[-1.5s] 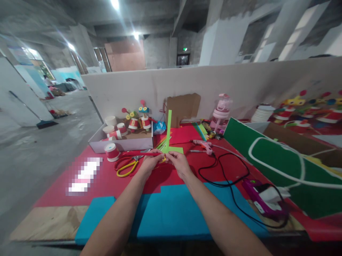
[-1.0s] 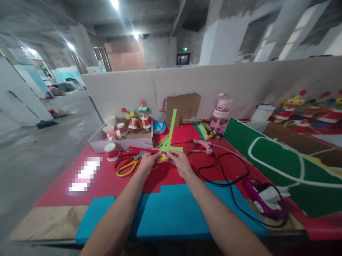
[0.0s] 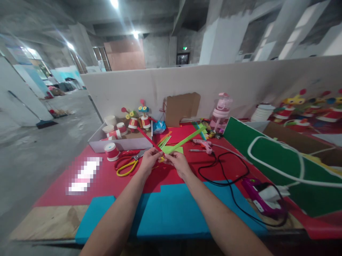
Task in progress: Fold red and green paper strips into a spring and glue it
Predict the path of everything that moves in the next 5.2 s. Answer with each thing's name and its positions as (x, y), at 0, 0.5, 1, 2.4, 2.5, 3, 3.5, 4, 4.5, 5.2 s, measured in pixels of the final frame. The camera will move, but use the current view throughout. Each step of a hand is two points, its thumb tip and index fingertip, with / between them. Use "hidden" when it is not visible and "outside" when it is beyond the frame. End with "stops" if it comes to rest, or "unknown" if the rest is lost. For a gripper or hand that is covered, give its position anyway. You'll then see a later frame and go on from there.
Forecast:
right hand: (165, 154)/(167, 156) (165, 154)/(166, 154) (165, 153)/(165, 153) (166, 153)/(167, 153) (166, 153)/(166, 153) (165, 154)/(168, 155) (167, 152)/(168, 154) (165, 154)/(167, 155) (167, 152)/(169, 154) (193, 140)/(193, 142)

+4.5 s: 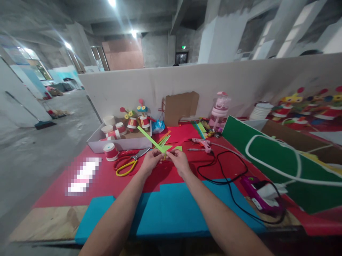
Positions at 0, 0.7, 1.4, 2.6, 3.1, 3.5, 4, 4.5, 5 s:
right hand: (165, 152)/(168, 154) (192, 139)/(192, 142) (164, 152)/(165, 155) (165, 153)/(164, 153) (165, 151)/(165, 153) (168, 150)/(168, 151) (164, 153)/(165, 155) stops

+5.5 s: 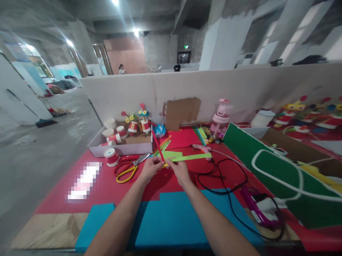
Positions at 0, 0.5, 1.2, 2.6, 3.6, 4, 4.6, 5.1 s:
left hand: (165, 162)/(162, 165) (163, 161)/(160, 163) (161, 160)/(158, 162) (164, 162)/(164, 163) (164, 161)/(163, 161) (157, 157)/(154, 160) stops
right hand: (167, 159)/(167, 161) (178, 152)/(178, 158) (199, 146)/(196, 148) (165, 161)/(165, 160) (167, 160)/(168, 161) (163, 164)/(163, 157) (164, 162)/(163, 157) (164, 162)/(166, 158)

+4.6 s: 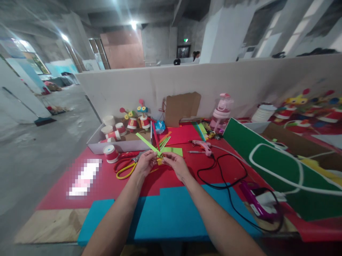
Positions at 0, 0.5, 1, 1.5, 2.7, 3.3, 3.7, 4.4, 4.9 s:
left hand: (157, 153)/(155, 156) (157, 153)/(155, 155) (163, 156)/(161, 158) (164, 158)/(163, 158) (163, 157)/(161, 158) (164, 156)/(162, 159) (163, 157)/(161, 159) (164, 158)/(162, 159) (165, 159)/(164, 159)
right hand: (164, 158)/(163, 153) (164, 158)/(166, 154) (164, 158)/(164, 157) (164, 158)/(164, 154) (166, 155)/(169, 156) (164, 157)/(164, 156) (166, 157)/(166, 158) (165, 158)/(165, 157) (166, 155)/(167, 156)

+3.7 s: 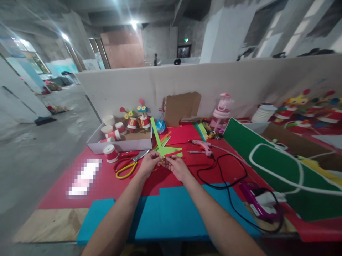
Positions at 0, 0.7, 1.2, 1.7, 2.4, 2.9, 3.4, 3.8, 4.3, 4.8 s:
red and green folded paper strips: (162, 154) (162, 156) (166, 153) (164, 154) (165, 154) (164, 156) (169, 157) (165, 155) stops
left hand: (163, 157)/(161, 158) (164, 157)/(162, 159) (165, 158)/(164, 159) (164, 157)/(163, 159) (163, 157)/(162, 160) (161, 155)/(160, 158) (141, 144)/(141, 146) (165, 157)/(164, 157) stops

